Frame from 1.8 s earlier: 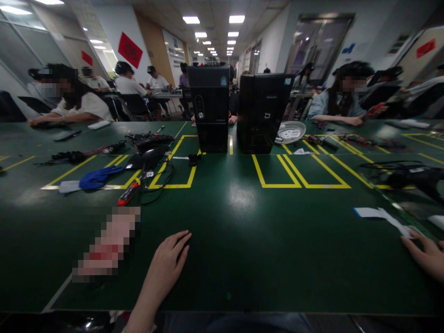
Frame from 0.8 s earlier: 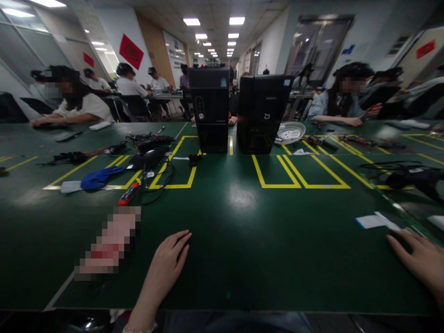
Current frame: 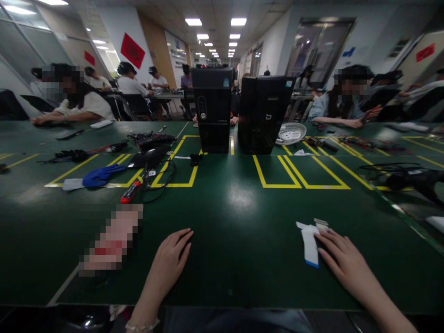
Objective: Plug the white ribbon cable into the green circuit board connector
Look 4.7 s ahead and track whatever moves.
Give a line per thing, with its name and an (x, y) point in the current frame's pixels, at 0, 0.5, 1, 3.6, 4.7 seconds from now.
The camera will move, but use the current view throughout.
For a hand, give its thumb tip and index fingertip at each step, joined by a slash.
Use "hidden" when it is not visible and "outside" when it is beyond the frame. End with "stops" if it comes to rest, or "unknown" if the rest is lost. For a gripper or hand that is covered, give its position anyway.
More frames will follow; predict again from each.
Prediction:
white ribbon cable: (310, 240) (234, 252) (220, 256) stops
long green circuit board: (406, 215) (406, 215) (406, 215) hidden (286, 213)
right hand: (320, 251)/(313, 235) (244, 265)/(236, 244) (231, 273)/(223, 247) unknown

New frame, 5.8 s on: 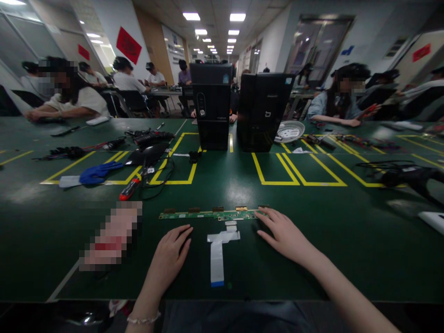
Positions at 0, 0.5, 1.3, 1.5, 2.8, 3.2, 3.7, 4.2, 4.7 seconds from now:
white ribbon cable: (218, 251) (218, 251) (223, 239) stops
left hand: (189, 239)/(194, 229) (190, 240)/(194, 229) (243, 251)/(246, 234) (243, 247)/(245, 231) (250, 246)/(245, 228) (250, 248)/(244, 228) (244, 246)/(244, 229) (245, 249)/(245, 229) (244, 252)/(244, 232)
right hand: (259, 230)/(255, 213) (258, 223)/(248, 217) stops

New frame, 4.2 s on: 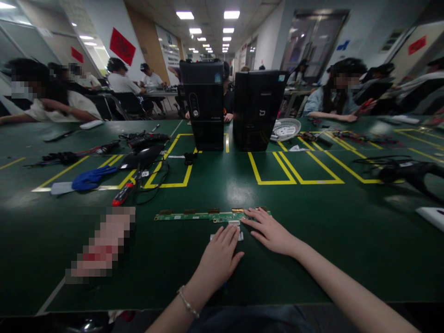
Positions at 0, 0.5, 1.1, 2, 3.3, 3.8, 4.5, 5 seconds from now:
white ribbon cable: (219, 239) (219, 240) (221, 242) (229, 239) (248, 234) (328, 218) (357, 200) (358, 204)
long green circuit board: (212, 216) (211, 215) (211, 216) (211, 217) (255, 211) (351, 215) (371, 196) (373, 200)
left hand: (242, 252)/(241, 231) (240, 255)/(240, 234) (235, 252)/(241, 234) (228, 245)/(232, 225) (196, 247)/(200, 232) stops
right hand: (252, 233)/(241, 220) (253, 232)/(241, 220) (253, 232)/(241, 220) (253, 231)/(241, 220) (274, 248)/(267, 228) (350, 242)/(353, 230) (376, 216)/(380, 213) (376, 217)/(380, 217)

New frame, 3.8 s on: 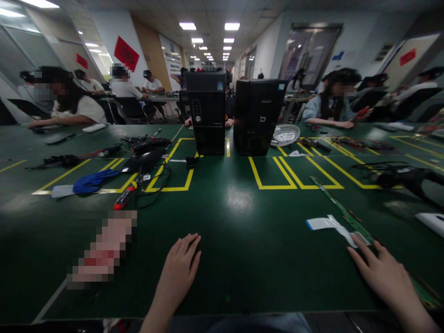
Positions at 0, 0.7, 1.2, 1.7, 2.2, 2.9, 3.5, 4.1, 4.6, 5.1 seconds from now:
white ribbon cable: (330, 223) (357, 206) (358, 209) (347, 212) (244, 245) (204, 261) stops
long green circuit board: (352, 220) (371, 202) (374, 205) (374, 205) (374, 205) (374, 205) (375, 210) hidden hidden hidden
right hand: (352, 248)/(354, 235) (377, 222)/(381, 219) (377, 223)/(380, 223) (371, 230)/(368, 223) (273, 247)/(261, 228) (250, 245)/(240, 224) (387, 240)/(407, 244) unknown

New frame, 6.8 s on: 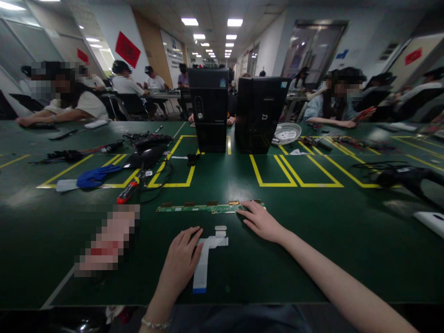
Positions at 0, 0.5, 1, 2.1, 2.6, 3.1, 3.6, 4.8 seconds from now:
white ribbon cable: (205, 253) (217, 241) (218, 234) (217, 231) (217, 231) (220, 234) (217, 230) (216, 239)
left hand: (201, 243)/(203, 230) (216, 251)/(222, 238) (237, 244)/(238, 228) (238, 240)/(236, 224) (236, 241)/(236, 224) (233, 239)/(236, 224) (234, 237)/(237, 223) (193, 237)/(197, 227)

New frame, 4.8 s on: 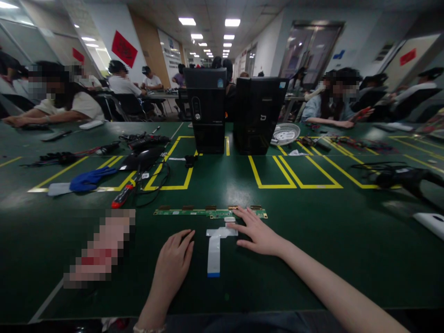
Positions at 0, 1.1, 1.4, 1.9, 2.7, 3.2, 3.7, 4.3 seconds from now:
white ribbon cable: (215, 244) (234, 245) (279, 240) (336, 226) (360, 214) (360, 214) (361, 219) (361, 225)
long green circuit board: (210, 213) (234, 214) (283, 216) (350, 216) (375, 210) stops
right hand: (237, 245)/(227, 224) (258, 251)/(247, 229) (303, 255)/(294, 233) (364, 248)/(356, 240) (375, 229)/(388, 227) (376, 230)/(386, 227) unknown

